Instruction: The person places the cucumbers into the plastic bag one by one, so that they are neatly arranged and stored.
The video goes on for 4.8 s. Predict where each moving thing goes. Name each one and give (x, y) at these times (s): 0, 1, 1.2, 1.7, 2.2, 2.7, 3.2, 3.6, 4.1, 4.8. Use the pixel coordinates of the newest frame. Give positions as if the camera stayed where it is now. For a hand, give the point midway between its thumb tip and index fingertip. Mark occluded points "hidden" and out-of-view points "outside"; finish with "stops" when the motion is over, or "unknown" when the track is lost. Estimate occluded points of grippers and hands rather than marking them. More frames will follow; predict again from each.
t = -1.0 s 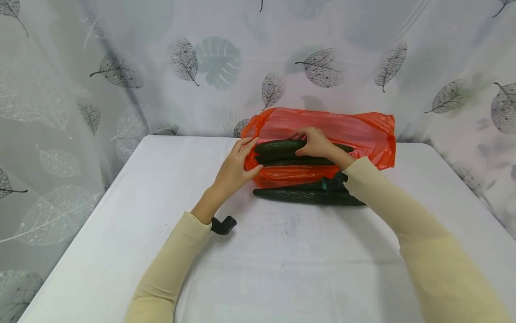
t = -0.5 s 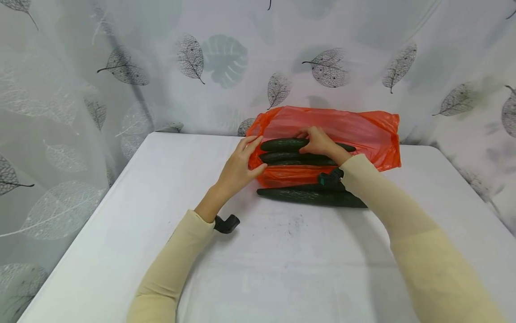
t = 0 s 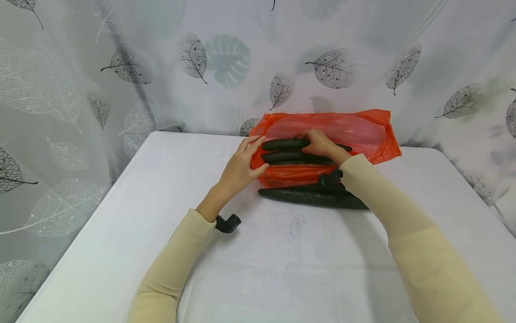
right hand: (301, 144) (302, 146) (303, 145) (305, 146) (305, 148) (307, 158) (312, 176) (315, 189) (315, 196) (309, 202)

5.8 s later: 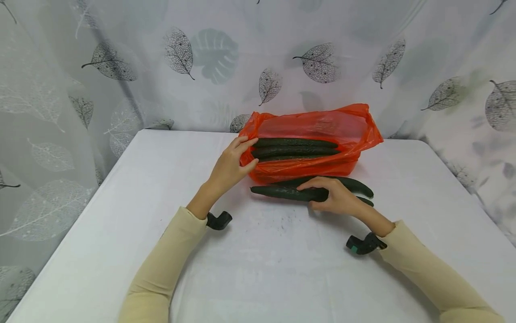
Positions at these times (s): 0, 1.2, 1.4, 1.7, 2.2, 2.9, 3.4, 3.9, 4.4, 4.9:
straight dark green cucumber: (310, 195) (310, 157) (308, 149) (301, 132) (300, 111) (302, 126) (301, 139) (301, 154) (299, 163) (297, 162)
right hand: (306, 197) (317, 161) (315, 152) (312, 136) (309, 115) (305, 126) (307, 141) (304, 153) (296, 167) (299, 166)

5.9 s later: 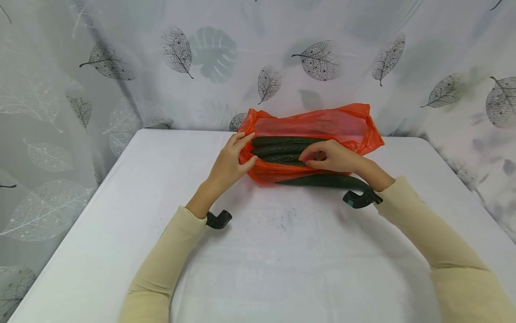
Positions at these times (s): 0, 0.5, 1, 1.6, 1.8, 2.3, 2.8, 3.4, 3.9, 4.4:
right hand: (307, 163) (309, 172) (310, 186) (311, 187) (311, 185) (306, 181) (303, 182) (302, 184) (310, 186) (315, 184)

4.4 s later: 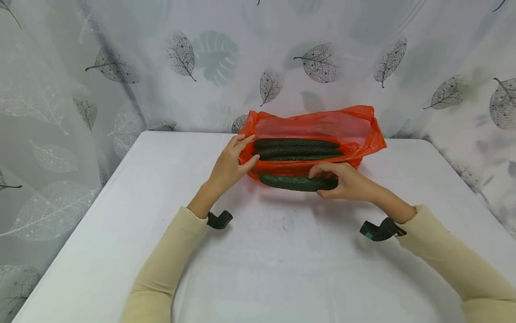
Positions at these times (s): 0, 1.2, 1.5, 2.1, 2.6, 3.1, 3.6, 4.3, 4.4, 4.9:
curved dark green cucumber: (320, 183) (315, 124) (311, 111) (305, 114) (308, 122) (307, 133) stops
right hand: (317, 186) (319, 127) (317, 113) (307, 113) (310, 123) (305, 133) (296, 133) stops

